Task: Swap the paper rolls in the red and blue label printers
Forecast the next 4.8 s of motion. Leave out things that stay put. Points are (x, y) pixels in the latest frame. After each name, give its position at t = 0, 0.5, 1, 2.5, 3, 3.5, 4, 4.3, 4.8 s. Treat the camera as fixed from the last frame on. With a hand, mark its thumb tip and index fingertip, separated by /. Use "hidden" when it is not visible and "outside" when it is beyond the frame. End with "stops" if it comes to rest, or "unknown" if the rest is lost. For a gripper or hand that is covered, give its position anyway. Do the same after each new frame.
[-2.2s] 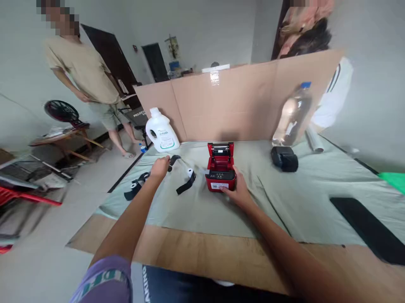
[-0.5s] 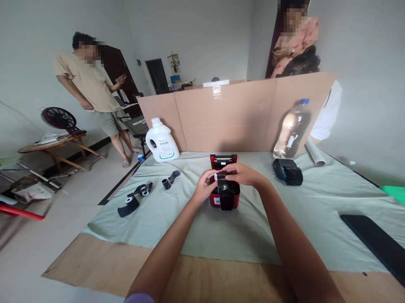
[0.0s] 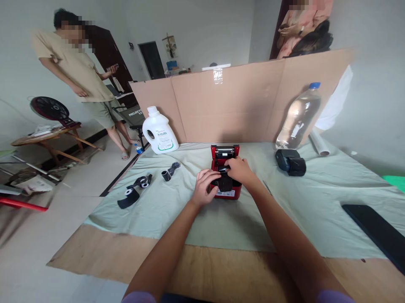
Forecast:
red label printer: (226, 180) (227, 179) (225, 177) (225, 177) (226, 176) (167, 154) stops
thin black paper roll: (167, 174) (167, 174) (167, 174) (158, 191) stops
left hand: (218, 187)/(221, 177) (220, 187)/(226, 183) (220, 186)/(221, 176) (163, 191)/(159, 193) (206, 182)/(207, 173) (155, 154)/(158, 152) (153, 153)/(156, 153) (187, 176)/(193, 171) (232, 229)/(236, 208)
right hand: (228, 170)/(224, 168) (238, 149)/(237, 148) (239, 171)/(240, 159) (238, 171)/(236, 161) (228, 193)/(237, 169) unknown

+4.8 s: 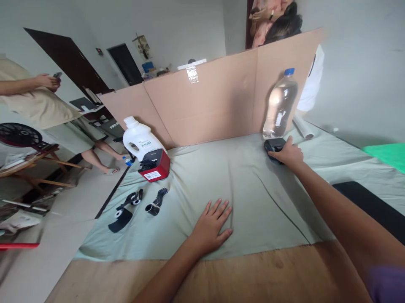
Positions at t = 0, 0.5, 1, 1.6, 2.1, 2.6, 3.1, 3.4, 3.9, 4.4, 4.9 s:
dark blue label printer: (275, 149) (235, 170) (223, 182) (226, 183) (226, 183) (224, 183) stops
black paper roll with white core: hidden hidden hidden hidden hidden (222, 180) (222, 180) (223, 178) (218, 173) (129, 201) (135, 212)
left hand: (232, 231)/(233, 208) (248, 267)/(251, 234) (244, 276)/(246, 251) (216, 183)/(214, 178) (215, 183)/(215, 178) (212, 179)/(216, 172) (211, 175)/(214, 171) (222, 181)/(223, 178) (218, 178)/(219, 170) (133, 205)/(126, 206) (138, 214)/(127, 210)
right hand: (267, 151)/(286, 139) (230, 182)/(246, 160) (216, 189)/(237, 168) (235, 175)/(232, 171) (236, 174)/(232, 171) (234, 175)/(231, 170) stops

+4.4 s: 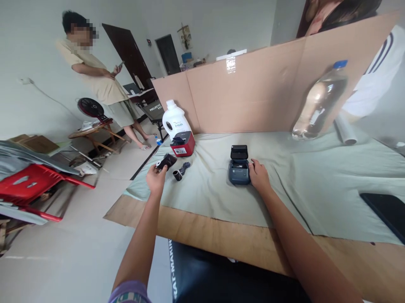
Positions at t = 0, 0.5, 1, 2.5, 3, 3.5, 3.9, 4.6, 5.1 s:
dark blue label printer: (239, 170) (239, 170) (239, 170) (240, 172) (240, 172) (240, 170) (240, 172) (240, 173) (290, 145)
thin black paper roll: (178, 174) (178, 174) (177, 174) (239, 163) (238, 163) (238, 167) hidden hidden hidden
black paper roll with white core: (163, 164) (166, 173) stops
left hand: (165, 168)/(160, 168) (168, 175)/(161, 171) (182, 176)/(179, 174) (235, 166)/(238, 161) (240, 167)/(242, 163) (234, 176)/(239, 174) (235, 177)/(240, 175) (238, 187)/(237, 167) (289, 161)/(291, 144)
right hand: (250, 164)/(250, 160) (250, 164)/(250, 160) (250, 164)/(250, 160) (250, 164)/(250, 160) (250, 163)/(249, 160) (248, 150)/(246, 147) (244, 163)/(241, 157) (243, 165)/(244, 161) (297, 134)/(291, 139)

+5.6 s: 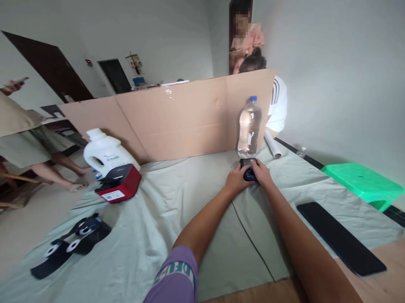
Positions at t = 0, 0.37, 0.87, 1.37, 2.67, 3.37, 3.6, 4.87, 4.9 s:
red label printer: (119, 183) (119, 183) (117, 182) (136, 174) (186, 203) (186, 205) stops
left hand: (254, 184)/(250, 166) (175, 177)/(172, 166) (108, 183)/(102, 183) (122, 178)/(125, 174) (170, 223)/(168, 204) (170, 221)/(172, 210) (170, 218)/(174, 213) (160, 211)/(171, 213) (160, 211)/(170, 214)
right hand: (251, 160)/(252, 161) (218, 171)/(223, 158) (123, 192)/(129, 173) unknown

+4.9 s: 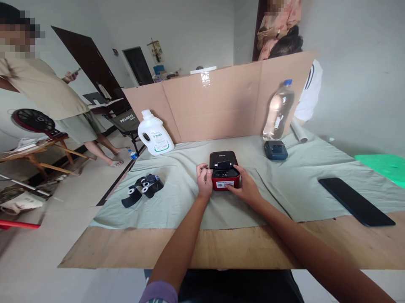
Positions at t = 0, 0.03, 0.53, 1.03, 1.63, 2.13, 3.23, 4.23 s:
black paper roll with white core: hidden hidden hidden (222, 165) (185, 151) (171, 166) stops
black paper roll with white core: (148, 190) (148, 190) (148, 190) (148, 190) (148, 190) (148, 190) (202, 157) (225, 169)
left hand: (208, 170)/(213, 174) (208, 170)/(212, 174) (208, 170)/(212, 175) (208, 170)/(211, 176) (208, 170)/(213, 173) (211, 168)/(215, 171) (211, 173)/(213, 169) (217, 182)/(224, 174)
right hand: (227, 185)/(233, 166) (228, 185)/(233, 166) (233, 149)/(230, 143) (225, 167)/(223, 168) (184, 154)/(184, 152) (167, 165)/(169, 162) (199, 155)/(197, 155) (228, 149)/(232, 155)

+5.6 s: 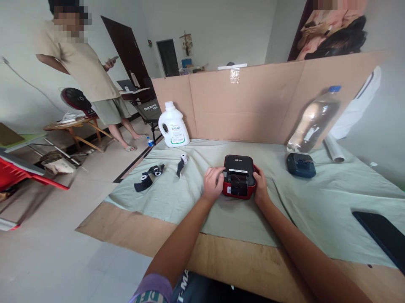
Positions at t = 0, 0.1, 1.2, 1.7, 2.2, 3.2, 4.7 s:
red label printer: (239, 176) (240, 176) (240, 177) (210, 158) (180, 150) stops
dark blue label printer: (301, 165) (301, 165) (301, 165) (301, 165) (301, 165) (300, 164) (232, 174)
left hand: (220, 172)/(224, 169) (202, 161)/(203, 158) (194, 181)/(192, 169) (195, 158)/(199, 158) (171, 146)/(173, 150) (244, 223)/(251, 206) (218, 173)/(219, 173)
right hand: (254, 172)/(252, 165) (254, 172)/(252, 165) (249, 189)/(251, 171) (210, 171)/(213, 153) (183, 156)/(187, 145) (290, 167)/(320, 163) (227, 185)/(241, 166)

